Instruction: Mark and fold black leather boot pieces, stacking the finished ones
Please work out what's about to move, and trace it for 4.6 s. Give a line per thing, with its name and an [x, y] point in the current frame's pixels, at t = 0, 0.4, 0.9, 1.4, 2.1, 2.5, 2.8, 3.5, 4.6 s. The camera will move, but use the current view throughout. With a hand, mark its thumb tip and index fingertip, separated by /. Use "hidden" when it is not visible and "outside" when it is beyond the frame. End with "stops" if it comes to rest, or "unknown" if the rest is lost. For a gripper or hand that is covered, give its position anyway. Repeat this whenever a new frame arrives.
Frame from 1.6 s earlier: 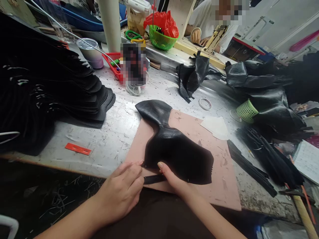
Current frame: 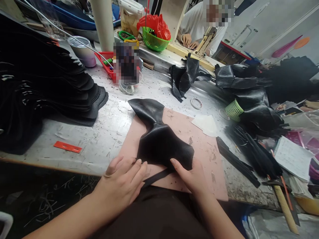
black leather boot piece: [160, 138] [161, 138] [159, 139] [159, 137] [155, 133] [153, 133] [154, 133] [163, 132] [164, 131]
black zipper strip: [157, 177] [158, 176] [160, 175] [163, 173] [166, 171] [166, 171] [168, 170] [164, 175] [169, 171]
left hand: [142, 177]/[147, 167] [148, 175]/[149, 164] [158, 181]/[155, 162] [164, 181]/[158, 163] [161, 178]/[159, 163] [158, 178]/[159, 162] [159, 180]/[166, 158] [169, 158]/[167, 162] [177, 154]/[169, 153]
right hand: [174, 158]/[173, 155] [173, 160]/[173, 160] [174, 160]/[173, 160] [174, 160]/[171, 156] [171, 153]/[172, 153] [170, 154]/[173, 155] [171, 154]/[174, 156] [172, 155]/[167, 148] [178, 155]/[172, 158]

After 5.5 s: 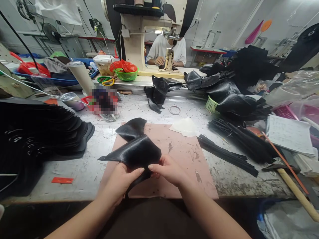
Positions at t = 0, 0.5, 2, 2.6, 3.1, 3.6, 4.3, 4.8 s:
black leather boot piece: [135, 147] [134, 148] [133, 149] [133, 149] [132, 150] [135, 147] [153, 143] [153, 142]
black zipper strip: [141, 177] [140, 180] [144, 181] [144, 182] [144, 181] [147, 177] [170, 176] [176, 170]
left hand: [146, 166]/[143, 156] [148, 170]/[148, 162] [148, 172]/[146, 164] [146, 172]/[145, 164] [147, 171]/[145, 163] [149, 170]/[148, 165] unknown
right hand: [148, 168]/[150, 167] [149, 170]/[148, 174] [153, 172]/[155, 172] [150, 172]/[154, 174] [149, 173]/[153, 174] [149, 171]/[149, 168] [183, 155]/[185, 156] [226, 139]/[224, 135]

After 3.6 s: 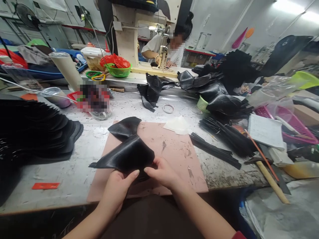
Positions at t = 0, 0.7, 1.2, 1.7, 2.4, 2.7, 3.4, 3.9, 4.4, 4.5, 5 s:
black leather boot piece: [127, 147] [146, 142] [146, 141] [150, 140] stops
black zipper strip: [141, 177] [163, 174] [168, 169] [169, 165] stops
thin silver marking pen: [214, 137] hidden hidden [225, 133] [186, 148] [184, 150] [185, 151] stops
right hand: [142, 171]/[142, 168] [175, 153]/[177, 154] [213, 137]/[211, 134] [207, 136]/[206, 136] [177, 156]/[177, 160] [176, 157]/[176, 161] [176, 158]/[175, 162] [176, 158]/[176, 163] stops

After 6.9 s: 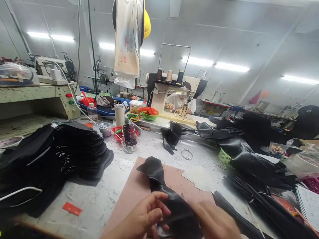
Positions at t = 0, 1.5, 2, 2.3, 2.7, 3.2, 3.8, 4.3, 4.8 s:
black leather boot piece: [169, 202] [164, 190] [170, 224] [172, 230] [172, 234] [173, 236] [177, 233] [178, 234] [177, 237]
black zipper strip: [155, 231] [139, 155] [151, 182] [153, 189] [154, 190] [155, 190] [157, 189] [158, 190] [163, 193]
left hand: [166, 214]/[166, 201] [137, 158]/[136, 155] [147, 187]/[149, 181] [150, 193]/[152, 185] [151, 197]/[153, 188] [153, 197]/[152, 190] [154, 198]/[155, 187] [150, 199]/[151, 199] [156, 200]/[154, 202]
right hand: [192, 213]/[180, 202] [157, 172]/[154, 176] [154, 193]/[155, 195] [158, 193]/[160, 197] [160, 194]/[163, 199] [160, 198]/[162, 199] [163, 194]/[169, 197] [163, 193]/[165, 195] [169, 199]/[172, 200]

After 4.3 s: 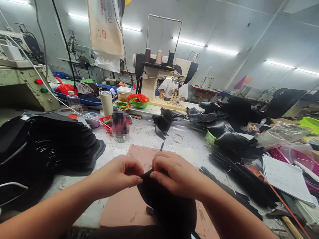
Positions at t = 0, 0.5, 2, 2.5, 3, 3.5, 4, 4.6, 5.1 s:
black leather boot piece: [168, 206] [167, 208] [171, 203] [171, 200] [166, 199] [170, 195] [168, 190] [162, 190] [157, 191]
black zipper strip: [149, 173] [154, 175] [159, 174] [159, 170] [157, 168] [162, 161] [163, 157] [161, 157] [161, 159]
left hand: [141, 182]/[143, 182] [147, 182]/[145, 184] [152, 181]/[152, 182] [155, 179]/[150, 181] [157, 176]/[152, 178] [160, 170]/[158, 174] [161, 167]/[157, 170] [161, 166]/[162, 169] [157, 164]/[159, 167]
right hand: [153, 174]/[156, 177] [159, 179]/[162, 180] [168, 173]/[164, 175] [167, 171]/[167, 176] [162, 172]/[162, 175] [165, 166]/[166, 171] [167, 163]/[169, 166] [167, 162]/[167, 164] [167, 167]/[167, 169]

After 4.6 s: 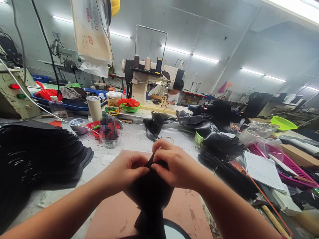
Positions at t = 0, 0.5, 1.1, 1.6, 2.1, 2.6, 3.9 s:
black leather boot piece: [151, 195] [146, 196] [146, 195] [145, 194] [147, 194] [146, 191] [154, 189]
black zipper strip: [150, 161] [150, 163] [150, 164] [150, 160] [150, 159] [150, 157] [157, 156]
left hand: [149, 170]/[151, 173] [146, 169]/[148, 172] [146, 170]/[150, 171] [150, 165]/[150, 168] [147, 169]/[149, 169] [147, 165]/[150, 167] [148, 163]/[153, 168]
right hand: [155, 166]/[155, 168] [156, 171]/[156, 173] [157, 168]/[160, 172] [155, 165]/[156, 168] [156, 166]/[157, 170] [154, 164]/[156, 167] [152, 160]/[155, 163]

